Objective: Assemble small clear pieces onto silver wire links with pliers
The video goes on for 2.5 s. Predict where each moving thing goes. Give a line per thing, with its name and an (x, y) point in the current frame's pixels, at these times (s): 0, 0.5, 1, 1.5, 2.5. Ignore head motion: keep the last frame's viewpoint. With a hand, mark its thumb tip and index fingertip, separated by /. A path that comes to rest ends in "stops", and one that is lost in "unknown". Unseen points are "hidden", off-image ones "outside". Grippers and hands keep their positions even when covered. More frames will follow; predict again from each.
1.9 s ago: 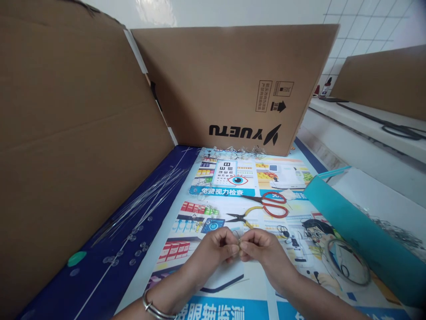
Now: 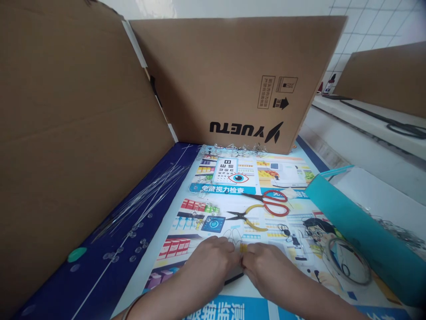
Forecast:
left hand: (231, 262)/(232, 271) (231, 261)/(231, 269) (227, 248)/(232, 255) (235, 245)/(235, 250) (239, 245)/(234, 247)
right hand: (249, 266)/(249, 272) (253, 262)/(247, 266) (250, 250)/(246, 259) (243, 248)/(243, 250) (240, 246)/(243, 249)

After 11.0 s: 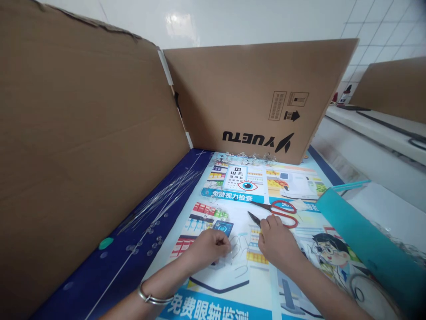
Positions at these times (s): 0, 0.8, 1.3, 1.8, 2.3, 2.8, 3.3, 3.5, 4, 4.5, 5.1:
yellow-handled pliers: (262, 225) (247, 247) (246, 248) (246, 248) (246, 249) (246, 250) (245, 250) (244, 249) (245, 248) (241, 253) (239, 255)
silver wire link with clear pieces: (231, 252) (225, 237) (225, 238) (226, 239) (225, 240) (226, 239) (227, 240) (226, 239) (221, 236) (221, 242) (222, 244)
left hand: (231, 247)/(229, 253) (220, 231)/(221, 239) (221, 232)/(221, 240) (224, 235)/(227, 238) (221, 234)/(226, 240) (223, 238)/(228, 242) (222, 241)/(228, 243) (222, 237)/(225, 244) (221, 229)/(221, 237) (221, 232)/(221, 241) (220, 237)/(223, 244)
right hand: (263, 232)/(262, 228) (253, 253)/(248, 245) (252, 251)/(247, 246) (253, 251)/(247, 245) (252, 252)/(248, 246) (251, 253)/(248, 247) (251, 253)/(247, 245) (251, 253)/(247, 245) (252, 252)/(249, 242) (250, 255)/(246, 247) (248, 257)/(244, 249)

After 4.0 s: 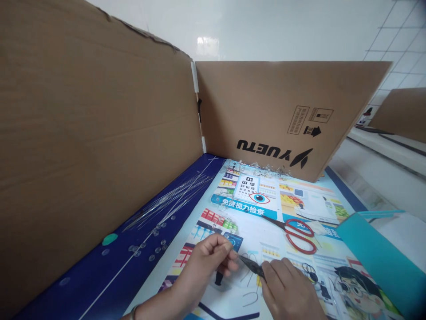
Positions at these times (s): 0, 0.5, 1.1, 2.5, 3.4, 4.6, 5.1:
yellow-handled pliers: (260, 272) (256, 277) (254, 279) (255, 283) (258, 275) (256, 279) (265, 267)
silver wire link with clear pieces: (234, 252) (231, 260) (232, 261) (230, 260) (235, 259) (231, 265) (234, 256)
left hand: (234, 243)/(232, 253) (232, 247)/(231, 258) (231, 253)/(233, 262) (231, 248)/(229, 259) (236, 252)/(232, 256) (231, 251)/(230, 262) (230, 248)/(230, 259)
right hand: (268, 278)/(263, 265) (265, 282)/(259, 271) (263, 284)/(256, 273) (261, 286)/(254, 278) (264, 281)/(260, 266) (269, 288)/(258, 272) (268, 274)/(266, 262)

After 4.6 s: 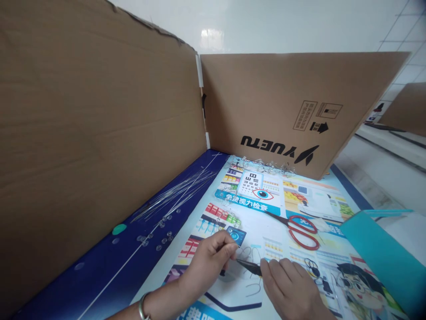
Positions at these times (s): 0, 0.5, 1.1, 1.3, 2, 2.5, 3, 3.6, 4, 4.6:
yellow-handled pliers: (259, 271) (268, 260) (264, 263) (264, 263) (261, 265) (266, 263) (262, 265) (262, 265) (261, 267) (261, 269)
silver wire link with clear pieces: (235, 257) (238, 249) (240, 249) (241, 249) (240, 251) (236, 248) (240, 251) stops
right hand: (271, 280)/(261, 265) (271, 267)/(269, 256) (270, 269)/(266, 256) (271, 268)/(265, 257) (269, 272)/(264, 259) (270, 269)/(264, 258) (269, 270)/(265, 258) (270, 273)/(263, 259) (269, 274)/(262, 260) (268, 273)/(262, 263)

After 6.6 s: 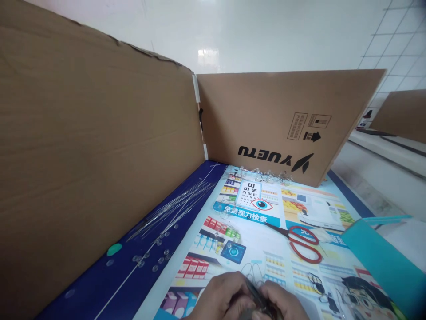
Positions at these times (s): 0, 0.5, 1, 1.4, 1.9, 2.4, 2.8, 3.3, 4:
yellow-handled pliers: hidden hidden (278, 280) (282, 270) (280, 271) (282, 269) (278, 263) (262, 284) (271, 277)
silver wire link with clear pieces: hidden hidden (238, 266) (217, 235) (221, 238) (222, 252) (224, 254) (223, 256) (226, 259)
left hand: (252, 300)/(251, 305) (259, 313)/(259, 319) (233, 264)/(236, 264) (216, 228)/(218, 229) (220, 235)/(224, 227) (222, 239)/(223, 233) (222, 239)/(225, 237) (220, 239)/(224, 238) (223, 245)/(227, 237)

